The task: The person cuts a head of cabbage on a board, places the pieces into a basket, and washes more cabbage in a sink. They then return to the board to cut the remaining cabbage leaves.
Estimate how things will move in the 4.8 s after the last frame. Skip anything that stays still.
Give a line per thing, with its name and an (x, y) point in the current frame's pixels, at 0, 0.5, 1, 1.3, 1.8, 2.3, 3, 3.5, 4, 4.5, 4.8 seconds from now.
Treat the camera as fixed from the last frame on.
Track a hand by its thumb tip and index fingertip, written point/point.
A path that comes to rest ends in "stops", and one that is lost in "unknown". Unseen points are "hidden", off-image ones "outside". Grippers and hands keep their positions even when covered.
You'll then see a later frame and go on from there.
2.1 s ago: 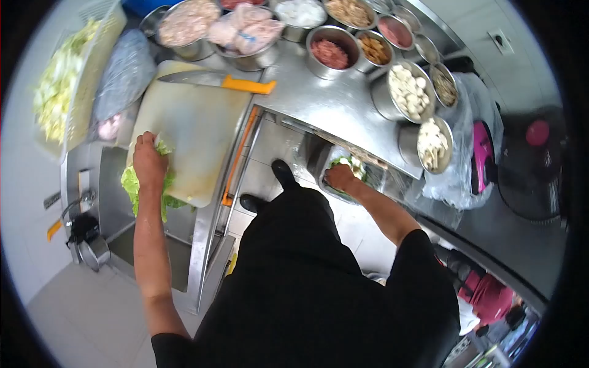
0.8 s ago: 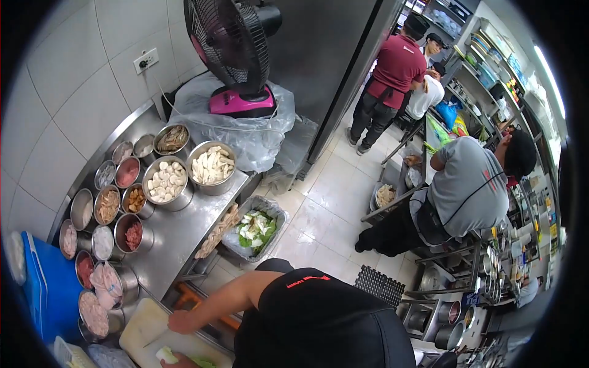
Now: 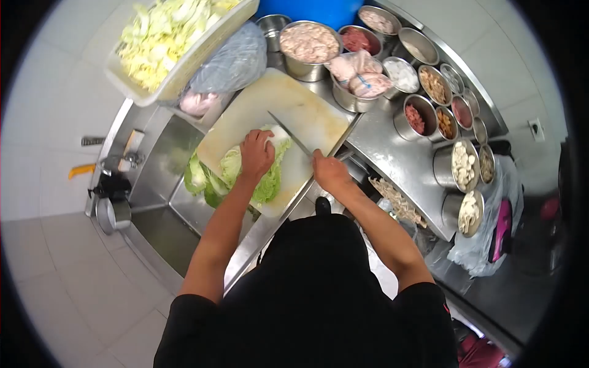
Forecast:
head of napa cabbage: (258, 164) (258, 165) (258, 160) (259, 161) (261, 162) (268, 160) (270, 159) (268, 158) stops
chef's knife with orange handle: (299, 144) (301, 155) (296, 157) (293, 149) (287, 152) (288, 167) (276, 167) (269, 175) (266, 185) (267, 196) (270, 193)
left hand: (269, 141)/(269, 131) (268, 140)/(269, 128) (263, 144)/(263, 135) (256, 149)/(258, 139) (250, 155)/(249, 145) (260, 161)/(257, 150) (253, 171)/(250, 161) (247, 181)/(243, 171) (241, 184)/(235, 174) (241, 197)/(236, 187) (230, 197)/(226, 187)
right hand: (319, 163)/(320, 157) (319, 172)/(320, 167) (316, 173)/(316, 168) (313, 164)/(314, 161) (301, 164)/(306, 163) (306, 184)/(307, 180) (295, 186)/(297, 182) (286, 190)/(287, 186) (281, 203)/(282, 199) (282, 211)/(284, 208) (284, 209)/(285, 205)

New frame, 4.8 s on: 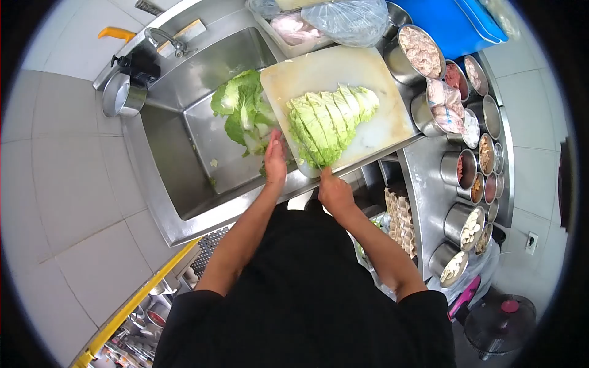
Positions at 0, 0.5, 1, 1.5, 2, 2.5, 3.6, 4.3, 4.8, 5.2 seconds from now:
head of napa cabbage: (327, 121) (327, 121) (327, 121) (327, 121) (326, 124) (288, 134) outside outside hidden hidden
chef's knife with orange handle: (313, 155) (300, 162) (437, 225) (399, 125) (395, 107) stops
small handful of cabbage scraps: (289, 156) (266, 162) hidden hidden hidden hidden hidden hidden hidden hidden
left hand: (274, 137)/(274, 125) (256, 142)/(262, 139) (377, 239)/(380, 219) (311, 169)/(302, 153) (315, 138)/(292, 120) (278, 130)/(287, 126) outside outside outside outside
right hand: (326, 178)/(328, 175) (303, 187)/(308, 182) (429, 246)/(431, 249) (400, 154)/(405, 146) (357, 106)/(364, 98) (299, 132)/(310, 110) outside outside outside outside

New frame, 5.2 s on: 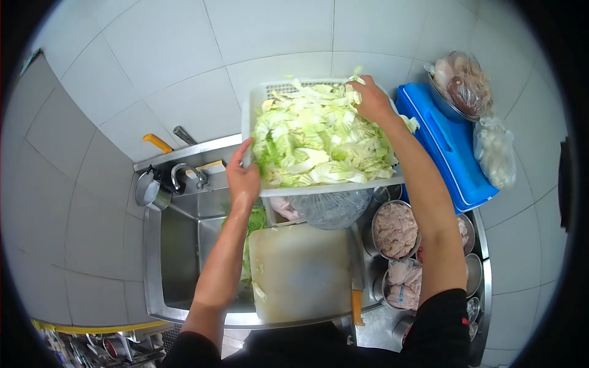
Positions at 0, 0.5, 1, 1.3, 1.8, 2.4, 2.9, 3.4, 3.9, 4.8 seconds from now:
bunch of loose green cabbage leaves: (253, 225) (253, 225) (253, 225) (253, 225) (253, 225) (253, 225) (253, 225) (253, 225) (239, 239) (227, 232)
left hand: (255, 164)/(252, 138) (260, 166)/(255, 143) (182, 243)/(181, 239) (189, 269)/(185, 263) (198, 284)/(192, 279) (214, 291)/(211, 286) (197, 240)/(200, 246) (193, 178)/(201, 182) (200, 255)/(201, 253) (217, 218)/(219, 214)
right hand: (356, 104)/(346, 83) (330, 134)/(311, 119) (398, 193)/(398, 193) (382, 181)/(379, 179) (378, 152)/(377, 148) (389, 171)/(386, 165) (406, 145)/(413, 132) (227, 264)/(226, 256) (232, 238)/(233, 233) (227, 252)/(230, 253)

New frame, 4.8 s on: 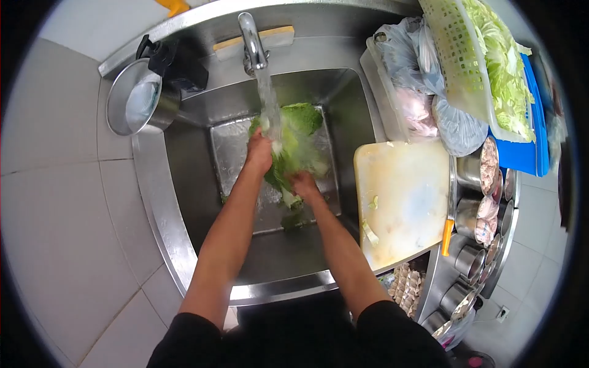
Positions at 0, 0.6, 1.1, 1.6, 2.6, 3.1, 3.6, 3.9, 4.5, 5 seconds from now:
bunch of loose green cabbage leaves: (287, 147) (225, 184) (274, 153) (271, 154) (227, 180) (238, 162) (280, 149) (266, 141) (285, 134) (263, 144)
left hand: (273, 127)/(272, 119) (215, 172)/(217, 169) (277, 140)/(275, 134) (256, 118)/(264, 119) (221, 170)/(222, 168) (237, 146)/(235, 144) (276, 130)/(281, 130) (267, 123)/(262, 115) (296, 112)/(275, 102) (269, 117)/(265, 111)
right hand: (284, 177)/(286, 177) (289, 156)/(286, 147) (271, 124)/(273, 120) (285, 141)/(291, 128) (274, 148)/(277, 133) (287, 144)/(287, 142) (297, 151)/(301, 144) (271, 144)/(281, 137) (285, 151)/(296, 139) (266, 136)/(270, 126)

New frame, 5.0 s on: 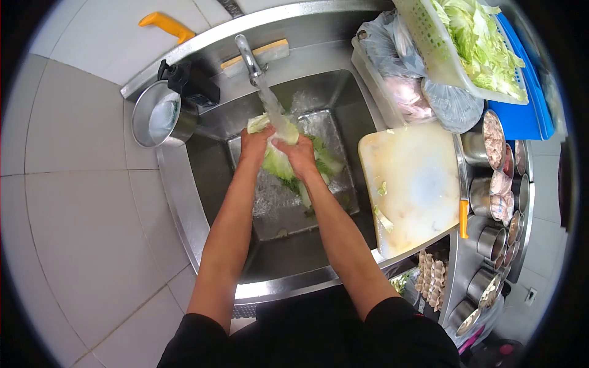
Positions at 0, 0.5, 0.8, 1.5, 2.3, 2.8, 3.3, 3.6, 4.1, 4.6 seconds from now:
bunch of loose green cabbage leaves: (274, 145) (229, 171) (222, 180) (285, 154) (296, 148) (277, 158) (301, 143) (296, 159) (238, 205) (255, 140)
left hand: (276, 121)/(273, 116) (227, 160)/(222, 159) (217, 165)/(213, 163) (277, 122)/(282, 118) (289, 117)/(283, 113) (266, 134)/(262, 127) (299, 110)/(291, 101) (284, 135)/(277, 124) (234, 196)/(230, 190) (257, 122)/(253, 116)
right hand: (275, 136)/(278, 128) (302, 157)/(309, 146) (297, 154)/(301, 144) (276, 118)/(287, 120) (382, 217)/(397, 201) (277, 116)/(277, 114) (488, 20)/(490, 5) (340, 129)/(338, 119) (315, 150)/(326, 145) (270, 144)/(270, 144)

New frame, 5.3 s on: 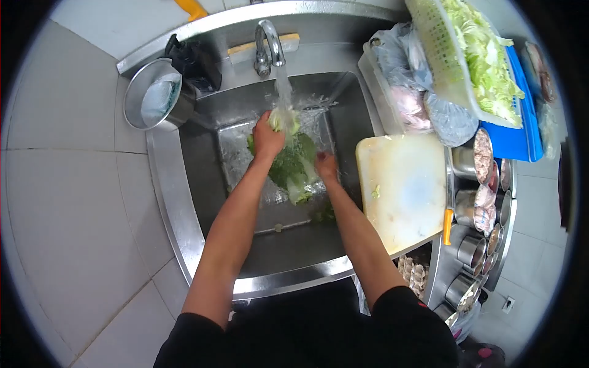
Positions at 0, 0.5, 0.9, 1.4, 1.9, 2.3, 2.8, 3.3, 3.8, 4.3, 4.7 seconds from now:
bunch of loose green cabbage leaves: (281, 136) (227, 156) (278, 149) (227, 163) (208, 152) (274, 146) (289, 131) (260, 117) (203, 199) (207, 194) (209, 197)
metal faucet lever: (272, 63) (272, 63) (272, 63) (272, 63) (272, 63) (272, 63) (272, 63) (272, 63) (282, 74) stops
left hand: (285, 123)/(278, 112) (229, 142)/(223, 137) (266, 113)/(273, 116) (229, 150)/(219, 144) (203, 132)/(196, 127) (253, 112)/(271, 114) (288, 110)/(290, 107) (265, 99)/(255, 89) (204, 195)/(193, 184) (213, 196)/(199, 182) (208, 197)/(197, 183)
right hand: (316, 152)/(320, 145) (296, 149)/(295, 144) (272, 117)/(280, 110) (294, 190)/(297, 194) (286, 132)/(291, 107) (259, 115)/(264, 85) (292, 118)/(307, 109) (284, 117)/(277, 103) (281, 110)/(289, 88) (250, 156)/(248, 147) (324, 190)/(331, 184)

